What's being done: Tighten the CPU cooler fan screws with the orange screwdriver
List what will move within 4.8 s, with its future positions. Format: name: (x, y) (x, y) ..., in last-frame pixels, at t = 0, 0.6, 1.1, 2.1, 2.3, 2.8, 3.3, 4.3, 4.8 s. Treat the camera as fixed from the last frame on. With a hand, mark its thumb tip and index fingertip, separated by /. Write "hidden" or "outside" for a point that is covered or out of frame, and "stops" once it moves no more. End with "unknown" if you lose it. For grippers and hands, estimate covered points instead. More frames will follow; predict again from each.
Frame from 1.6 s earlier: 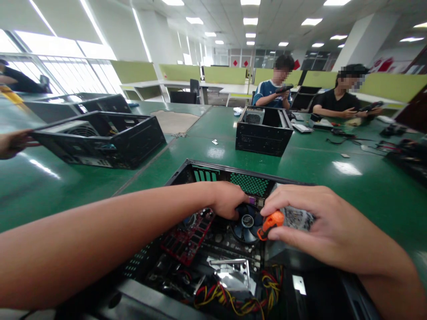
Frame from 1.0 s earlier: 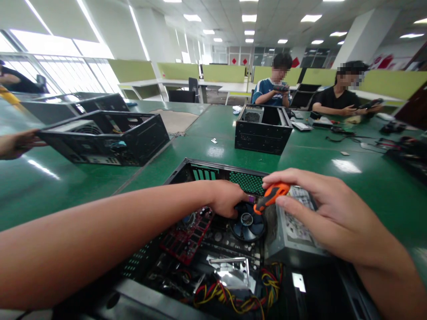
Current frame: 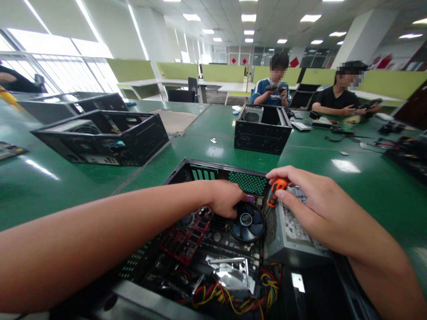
orange and black screwdriver: (274, 195) (273, 193) (272, 195) (274, 220) (271, 221) (267, 227) (270, 224) (272, 225) (269, 230)
right hand: (280, 190)/(266, 181) (277, 190)/(267, 183) (278, 193)/(262, 185) (279, 221)/(267, 212) (274, 221)/(263, 212) (271, 227)/(260, 221) (274, 224)/(262, 219) (278, 223)/(261, 215) (271, 231)/(264, 222)

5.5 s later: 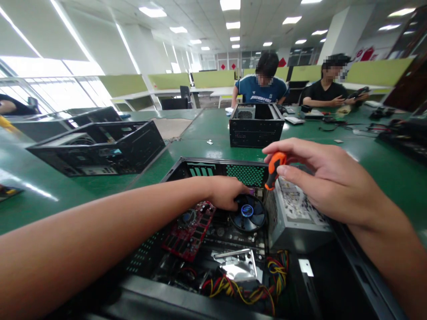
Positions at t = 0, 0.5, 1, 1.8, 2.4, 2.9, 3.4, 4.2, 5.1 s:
orange and black screwdriver: (273, 175) (269, 178) (269, 178) (270, 178) (266, 172) (263, 174) (262, 175) (262, 178) (264, 180)
left hand: (235, 208)/(251, 200) (235, 208)/(252, 198) (236, 208)/(254, 196) (235, 207)/(251, 198) (229, 209)/(244, 197) stops
right hand: (276, 170)/(260, 158) (273, 173)/(257, 165) (273, 172)/(256, 166) (277, 169)/(260, 161) (267, 168)/(249, 160) (264, 170)/(245, 160) (264, 170)/(246, 160) (260, 176)/(252, 171) (266, 173)/(251, 164)

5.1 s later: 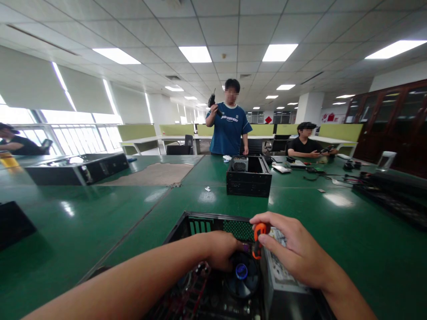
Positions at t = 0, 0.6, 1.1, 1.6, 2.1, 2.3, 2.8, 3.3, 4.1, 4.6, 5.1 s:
orange and black screwdriver: (258, 243) (258, 242) (258, 246) (258, 259) (259, 265) (258, 264) (256, 264) (259, 246) (262, 238) (265, 237) (272, 233)
right hand: (259, 237)/(249, 228) (259, 237)/(249, 228) (261, 241)/(249, 232) (263, 252)/(248, 244) (263, 258)/(248, 255) (262, 258)/(247, 256) (257, 263)/(246, 259) (264, 240)/(250, 230) (265, 234)/(252, 227) (267, 232)/(256, 220) (271, 224)/(262, 213)

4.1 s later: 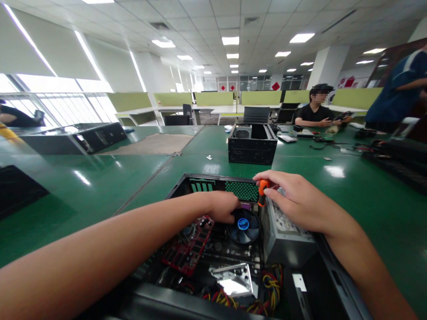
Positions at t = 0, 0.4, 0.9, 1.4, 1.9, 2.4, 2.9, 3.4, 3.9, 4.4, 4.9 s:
orange and black screwdriver: (262, 194) (265, 193) (274, 187) (259, 211) (257, 215) (256, 213) (255, 214) (263, 196) (263, 195) stops
right hand: (265, 190)/(251, 184) (268, 188)/(256, 178) (274, 178)/(264, 167) (263, 205)/(247, 199) (260, 207)/(245, 203) (257, 211)/(245, 206) (256, 212)/(246, 206) (266, 189)/(253, 184) (266, 189)/(253, 184) (264, 191)/(255, 185) (267, 187)/(254, 179)

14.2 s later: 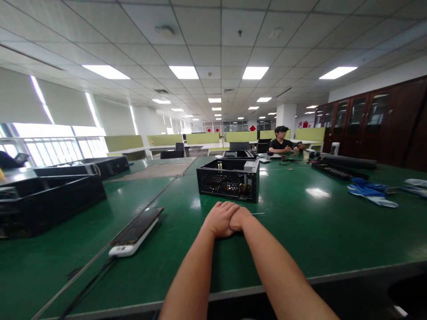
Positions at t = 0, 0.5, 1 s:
left hand: (235, 227)/(239, 208) (234, 226)/(236, 204) (228, 215)/(235, 202)

